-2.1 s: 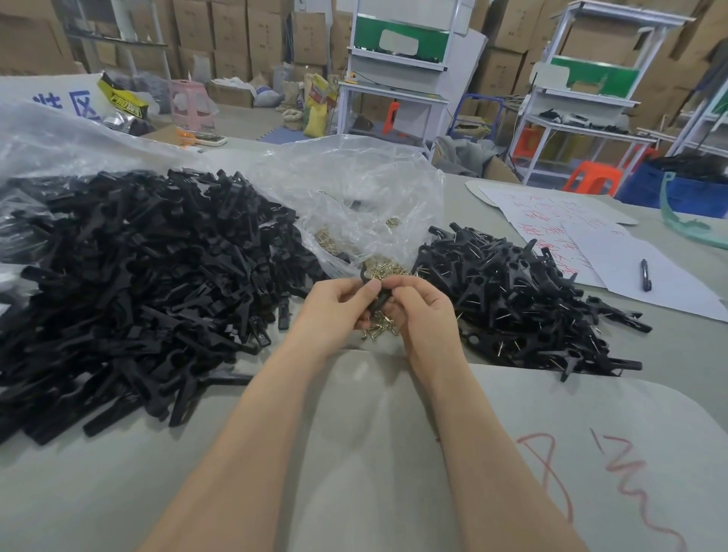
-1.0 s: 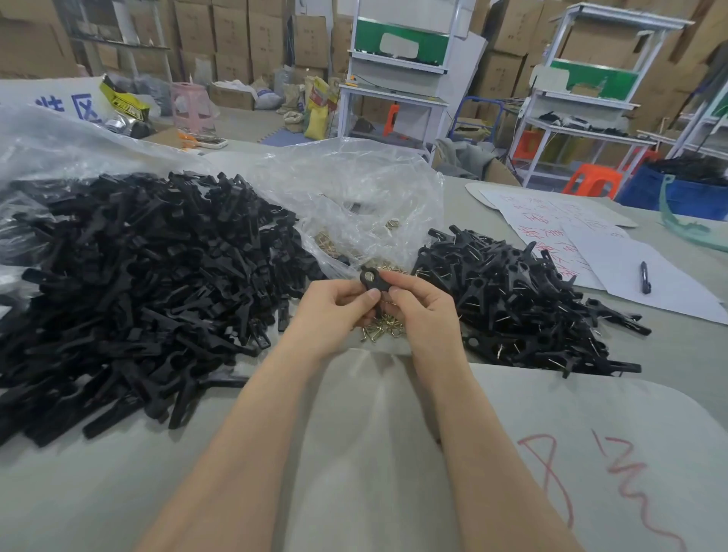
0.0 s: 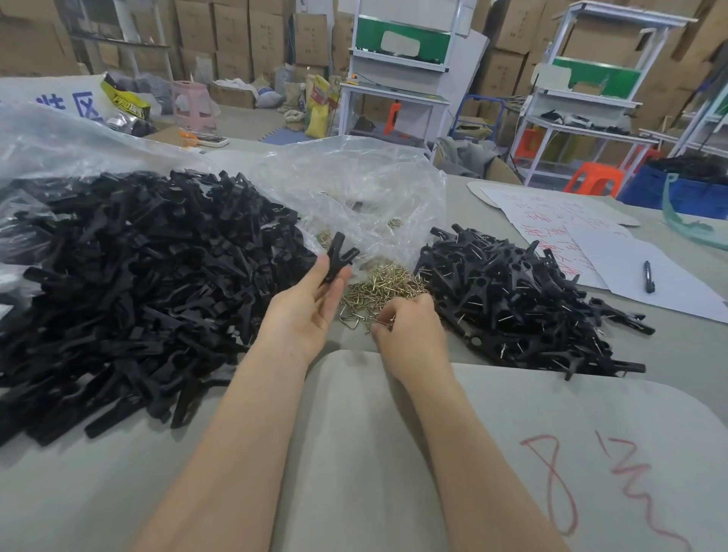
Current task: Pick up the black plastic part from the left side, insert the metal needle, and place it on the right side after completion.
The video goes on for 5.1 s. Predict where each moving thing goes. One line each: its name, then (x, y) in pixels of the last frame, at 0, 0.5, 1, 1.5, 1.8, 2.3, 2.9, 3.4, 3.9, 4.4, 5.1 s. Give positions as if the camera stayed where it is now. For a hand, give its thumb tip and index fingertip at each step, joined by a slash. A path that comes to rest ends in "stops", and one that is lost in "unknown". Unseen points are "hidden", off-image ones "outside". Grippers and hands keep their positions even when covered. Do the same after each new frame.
black plastic clip: (337, 258) (381, 283) (391, 286) (390, 290) (390, 295) (398, 284) (404, 288) (412, 292) (383, 283) hidden hidden
left hand: (329, 256)/(341, 265) (383, 291)/(374, 278) (391, 296)/(392, 281) (388, 299)/(391, 281) (387, 304)/(393, 286) (397, 290)/(399, 271) (411, 297)/(409, 280) (436, 301)/(434, 276) (389, 294)/(390, 279) (305, 298)/(291, 267) (342, 298)/(342, 292)
right hand: (374, 319)/(377, 316) (419, 281)/(417, 278) (417, 285)/(410, 274) (412, 288)/(414, 279) (409, 291)/(413, 282) (419, 277)/(404, 279) (424, 262)/(378, 298) (436, 265)/(392, 297) (399, 261)/(385, 301) (427, 285)/(445, 259) (375, 301)/(376, 285)

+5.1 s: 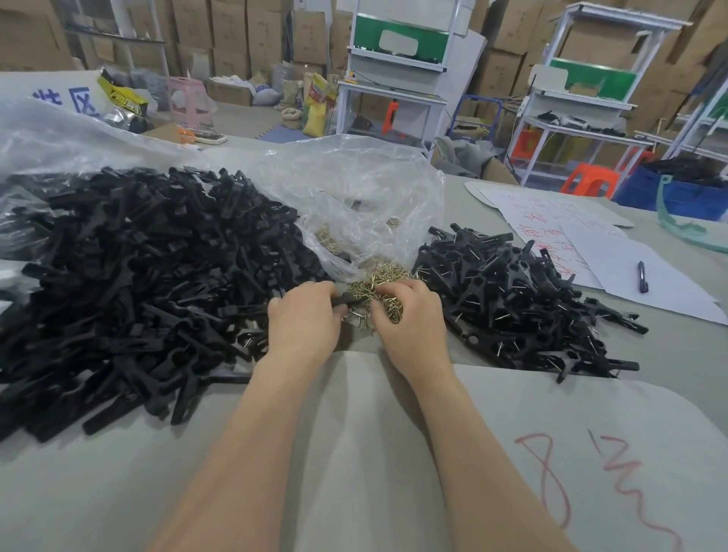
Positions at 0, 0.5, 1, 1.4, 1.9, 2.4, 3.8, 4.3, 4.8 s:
black plastic clip: (345, 299) (357, 281) (360, 287) (369, 281) (369, 278) (369, 275) (342, 257) (370, 277) (385, 284)
left hand: (341, 297)/(341, 290) (359, 284)/(358, 275) (362, 287)/(369, 276) (368, 289)/(362, 249) (362, 282)/(360, 268) (366, 280)/(363, 257) (339, 262)/(347, 265) (367, 284)/(363, 270) (381, 290)/(384, 272)
right hand: (373, 299)/(375, 284) (401, 278)/(393, 265) (395, 282)/(402, 268) (383, 284)/(380, 264) (380, 283)/(380, 268) (381, 283)/(377, 267) (403, 288)/(398, 275) (418, 272)/(414, 272) (407, 279)/(407, 285)

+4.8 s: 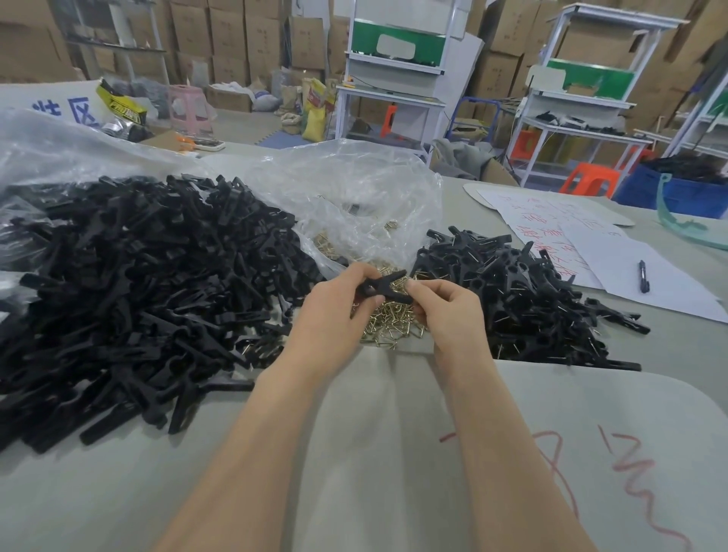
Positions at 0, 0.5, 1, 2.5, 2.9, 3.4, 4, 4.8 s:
black plastic clip: (383, 288) (395, 284) (408, 300) hidden hidden hidden hidden hidden
black plastic clip: hidden hidden hidden hidden (345, 314) (260, 237) (300, 245) (381, 293)
left hand: (379, 295)/(382, 276) (392, 295)/(396, 277) (414, 314)/(408, 297) (308, 317)/(313, 283) (329, 310)/(328, 298) (246, 246)/(250, 231) (284, 241)/(294, 249) (372, 287)/(372, 286)
right hand: (405, 283)/(405, 289) (409, 276)/(402, 282) (405, 278)/(361, 299) (426, 286)/(484, 238) (397, 294)/(394, 279) (275, 333)/(271, 302) (351, 279)/(349, 271) (390, 287)/(382, 276)

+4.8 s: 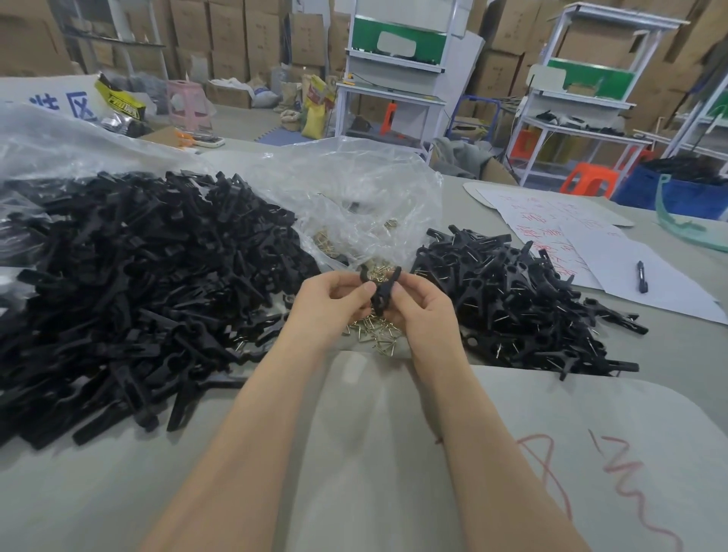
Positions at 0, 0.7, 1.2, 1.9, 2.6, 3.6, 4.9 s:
black plastic clip: (381, 291) (383, 287) (372, 278) (373, 281) (331, 256) (365, 286) (396, 296)
left hand: (372, 285)/(372, 284) (370, 286)/(382, 287) (363, 282)/(378, 280) (372, 284)/(376, 268) (321, 251)/(337, 260) (365, 296)/(361, 285) (394, 307)/(394, 288)
right hand: (389, 286)/(382, 274) (397, 278)/(390, 267) (378, 287)/(385, 271) (388, 283)/(377, 273) (369, 338)/(386, 328) (413, 282)/(411, 272) (412, 275)/(410, 279)

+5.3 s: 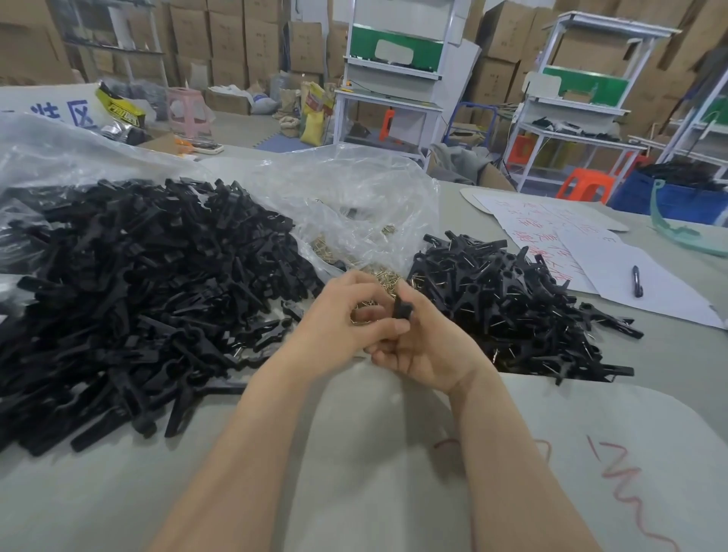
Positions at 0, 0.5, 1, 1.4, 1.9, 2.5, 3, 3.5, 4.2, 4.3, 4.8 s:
black plastic clip: (402, 308) (396, 314) (377, 307) hidden hidden hidden hidden hidden hidden hidden hidden
left hand: (404, 324)/(398, 315) (403, 327)/(400, 307) (389, 322)/(368, 313) (303, 305)/(301, 289) (298, 319)/(314, 309) (360, 289)/(355, 257) (318, 264)/(341, 277) (338, 276)/(346, 267) (361, 286)/(362, 265) stops
right hand: (394, 280)/(353, 317) (383, 293)/(374, 324) (384, 280)/(372, 309) (462, 273)/(517, 277) (384, 303)/(375, 295) (381, 292)/(377, 284) (374, 288)/(372, 283) (373, 283)/(380, 280) (373, 286)/(372, 276) (377, 285)/(374, 274) (381, 283)/(377, 275)

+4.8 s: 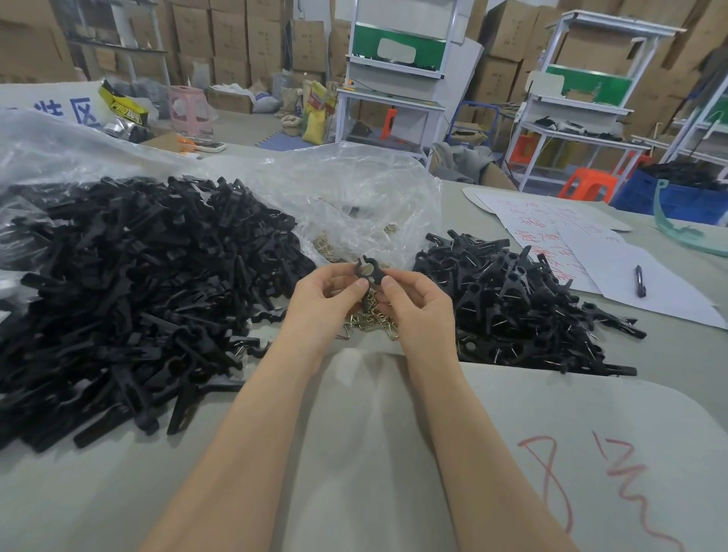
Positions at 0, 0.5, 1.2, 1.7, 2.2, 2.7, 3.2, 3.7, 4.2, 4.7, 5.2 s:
black plastic clip: (371, 275) (376, 279) (320, 254) (321, 260) (316, 260) (359, 279) (382, 297) (384, 298) (384, 300) (383, 301) (372, 296)
left hand: (363, 283)/(363, 268) (369, 275)/(371, 264) (321, 257)/(325, 258) (324, 266)/(324, 265) (318, 264)/(325, 267) (362, 291)/(352, 282) (375, 306)/(376, 288) (376, 307)/(378, 288) (380, 309)/(381, 295) (378, 310)/(379, 298) (371, 311)/(374, 297)
right hand: (383, 281)/(379, 273) (389, 280)/(376, 272) (340, 322)/(341, 321) (347, 318)/(357, 317) (347, 320)/(354, 311) (408, 285)/(406, 281) (398, 285)/(398, 292) (400, 288)/(400, 295) (402, 288)/(402, 299) (398, 291)/(399, 301) (407, 283)/(405, 291)

